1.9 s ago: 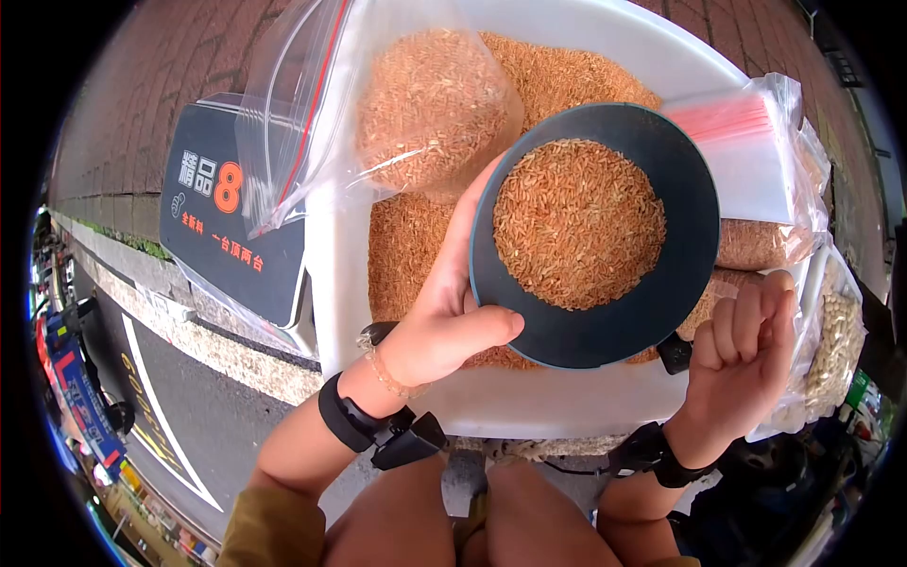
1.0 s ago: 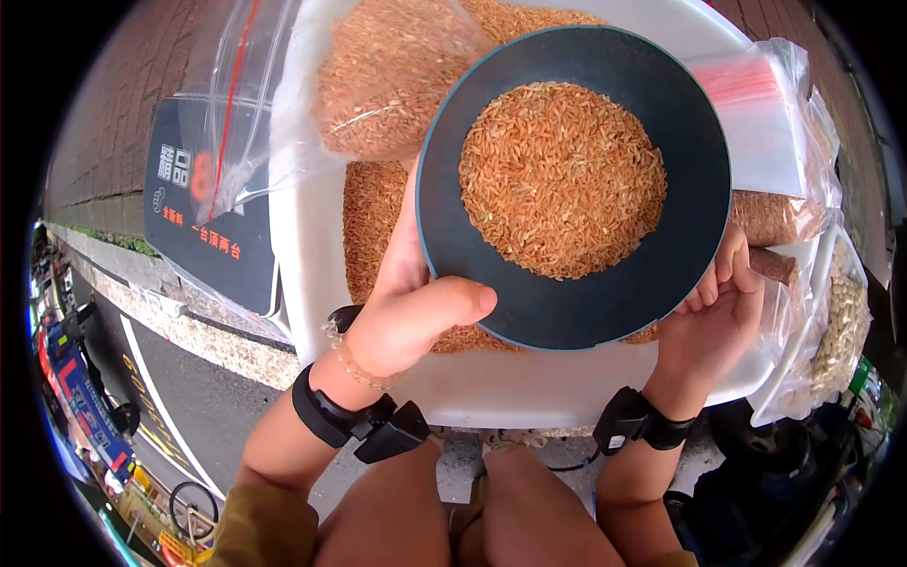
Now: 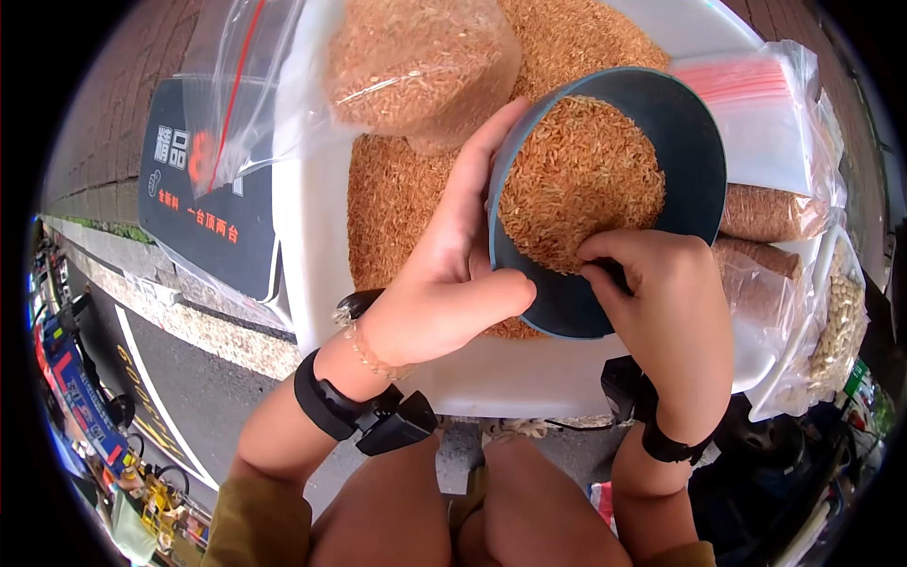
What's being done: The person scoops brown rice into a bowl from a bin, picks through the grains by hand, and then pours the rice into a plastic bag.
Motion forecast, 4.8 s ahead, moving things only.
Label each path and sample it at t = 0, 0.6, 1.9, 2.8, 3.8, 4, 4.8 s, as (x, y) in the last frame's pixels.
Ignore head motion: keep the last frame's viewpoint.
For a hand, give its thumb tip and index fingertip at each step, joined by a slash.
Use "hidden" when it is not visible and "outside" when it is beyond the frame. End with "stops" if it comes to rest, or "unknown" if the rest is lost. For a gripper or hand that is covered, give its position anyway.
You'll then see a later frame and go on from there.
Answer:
left hand: (533, 285)/(513, 113) (541, 282)/(513, 115) (542, 277)/(511, 111) (510, 275)/(493, 119) (518, 267)/(504, 110) (531, 274)/(514, 114) (522, 281)/(513, 108)
right hand: (605, 265)/(607, 260) (596, 261)/(604, 263) (707, 271)/(717, 256) (775, 310)/(755, 319) (636, 300)/(639, 275) (579, 276)/(576, 255) (680, 269)/(673, 246)

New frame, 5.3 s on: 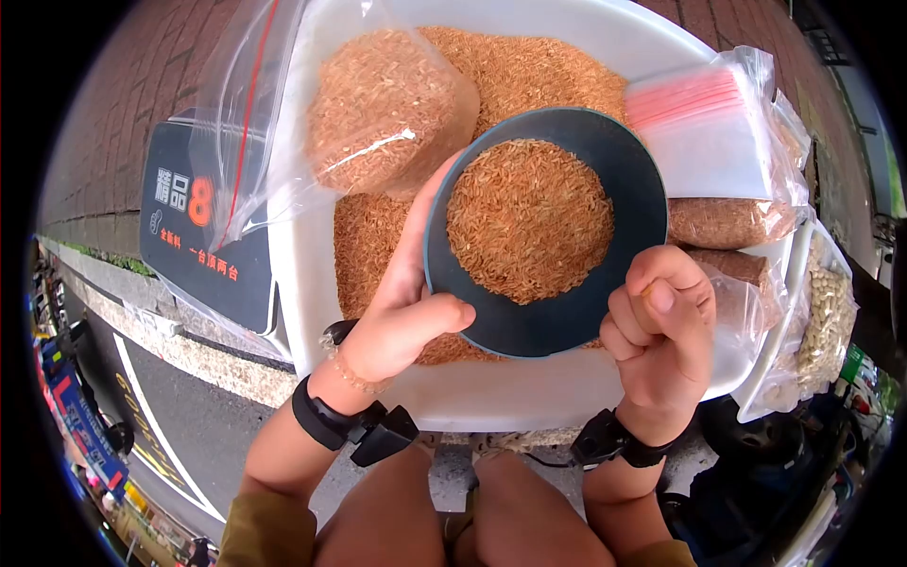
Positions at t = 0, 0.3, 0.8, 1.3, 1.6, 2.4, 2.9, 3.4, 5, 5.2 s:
dark teal bowl of brown rice: (543, 230) (540, 226) (541, 222) (536, 221) (537, 224) (531, 238) (535, 210) stops
right hand: (650, 289)/(628, 272) (664, 271)/(673, 244) (652, 232)/(636, 207) (630, 233)/(620, 219) (632, 231)/(617, 205) (642, 251)/(642, 211) (615, 248)/(639, 189) (609, 265)/(642, 199) (607, 256)/(633, 197) (602, 252)/(617, 198)

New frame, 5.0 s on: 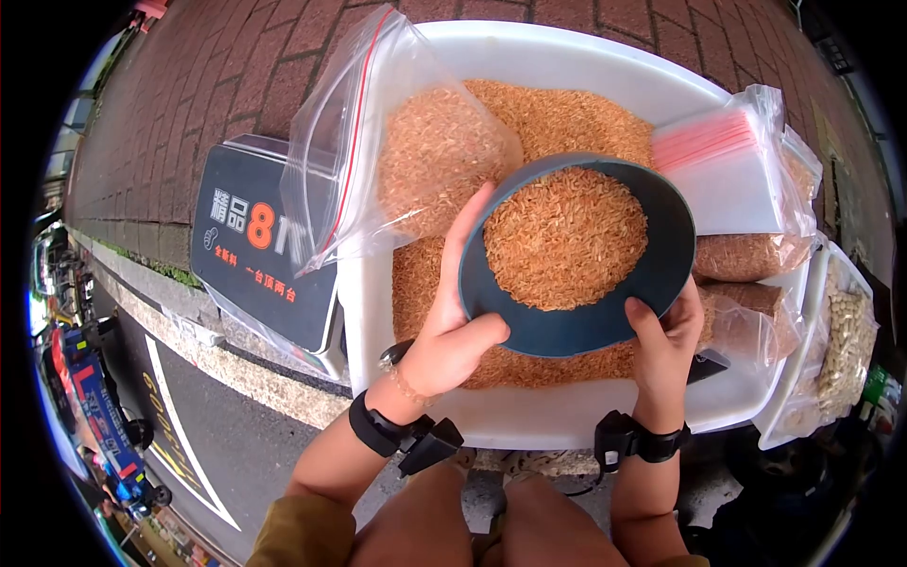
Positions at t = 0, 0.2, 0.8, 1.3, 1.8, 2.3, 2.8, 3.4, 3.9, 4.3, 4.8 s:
dark teal bowl of brown rice: (577, 255) (573, 251) (580, 249) (578, 250) (582, 259) (592, 273) stops
left hand: (502, 328)/(484, 203) (510, 316)/(492, 197) (510, 317)/(488, 203) (507, 323)/(485, 202) (508, 328)/(494, 203) (514, 332)/(507, 215) stops
right hand: (632, 293)/(654, 241) (628, 289)/(642, 241) (648, 284)/(670, 231) (645, 283)/(675, 231) (657, 292)/(695, 252) (616, 244)/(621, 226) (613, 242)/(616, 230) (630, 259)/(636, 256) (694, 286)/(687, 290) (660, 277)/(648, 280) (601, 252)/(602, 236)

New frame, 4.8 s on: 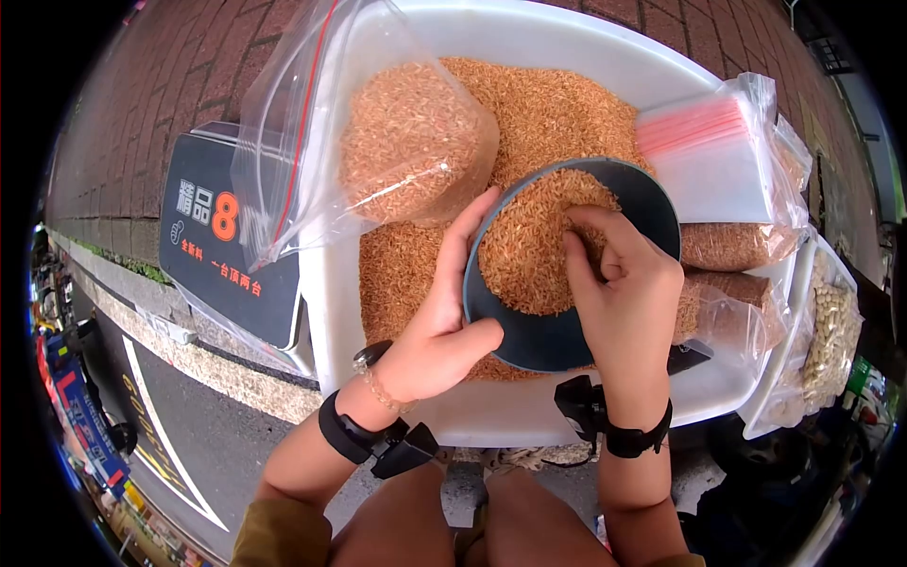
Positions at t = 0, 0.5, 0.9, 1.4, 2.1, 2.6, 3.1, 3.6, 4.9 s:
dark teal bowl of brown rice: (571, 263) (572, 264) (570, 265) (564, 254) (562, 248) (563, 245) (572, 246) (571, 275) (581, 299)
right hand: (585, 238)/(586, 221) (589, 231)/(593, 225) (596, 237)/(603, 234) (731, 299)/(724, 305) (694, 263)/(672, 272) (687, 244)/(654, 235) (677, 248)/(650, 224) (689, 254)/(684, 230) (640, 248)/(653, 240)

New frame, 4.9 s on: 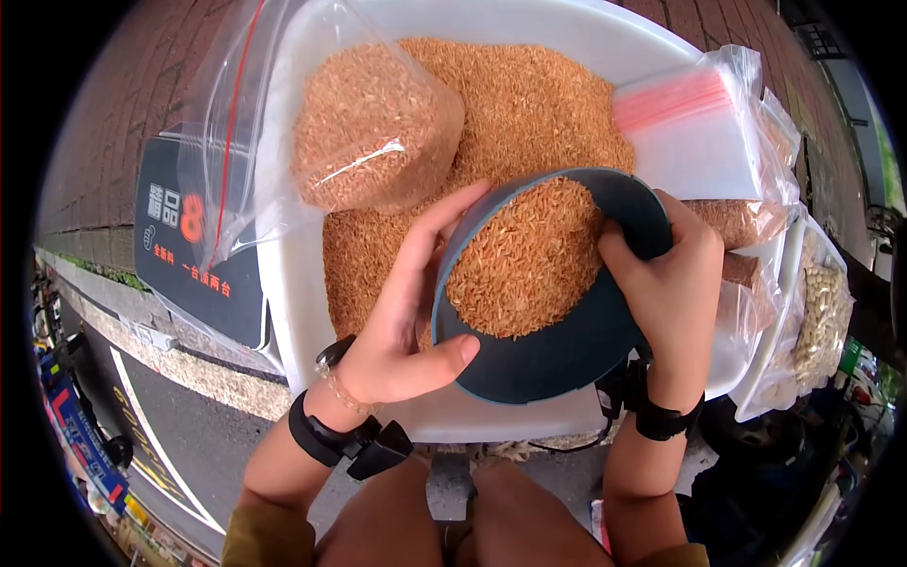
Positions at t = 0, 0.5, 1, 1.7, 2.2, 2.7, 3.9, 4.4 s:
dark teal bowl of brown rice: (551, 283) (538, 267) (527, 253) (521, 237) (508, 225) stops
small clear zip bag with a little grain: (738, 308) (738, 308) (738, 308) (738, 308) (738, 308) (738, 308) (706, 300) (696, 302)
left hand: (487, 348)/(475, 183) (483, 328)/(456, 181) (463, 320)/(438, 177) (457, 305)/(421, 176) (434, 299)/(398, 197) (401, 292)/(415, 219) (390, 285)/(412, 220) (392, 282)/(417, 219)
right hand: (617, 226)/(632, 218) (612, 210)/(636, 188) (649, 225)/(665, 212) (660, 227)/(671, 221) (720, 258)/(706, 276) (743, 296)/(720, 313) (756, 311)/(755, 323) (715, 324)/(714, 321)

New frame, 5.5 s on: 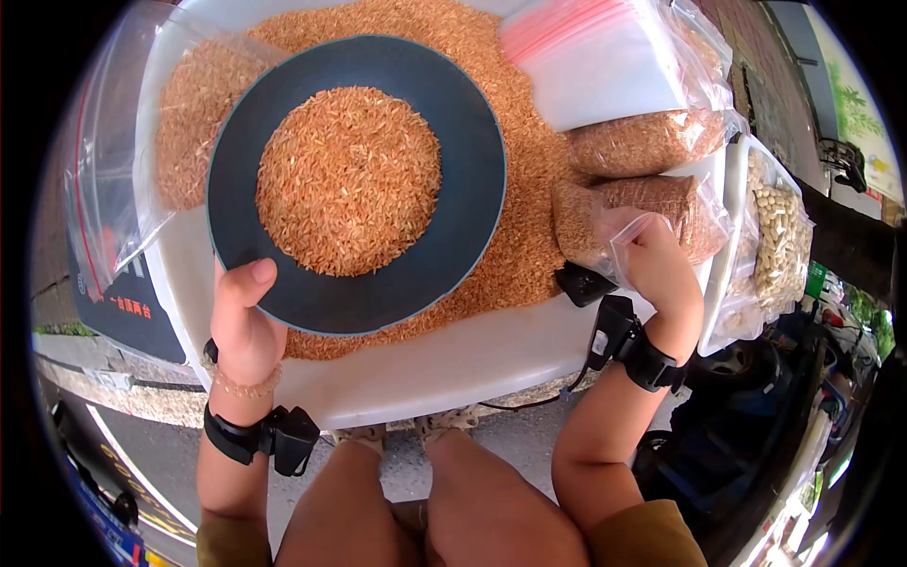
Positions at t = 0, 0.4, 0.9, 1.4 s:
left hand: (241, 263)/(271, 195) (241, 266)/(269, 197) (240, 263)/(269, 199) (252, 247)/(276, 178)
right hand: (609, 229)/(609, 223) (660, 223)/(644, 223) (672, 217)/(647, 211) (665, 225)/(649, 217)

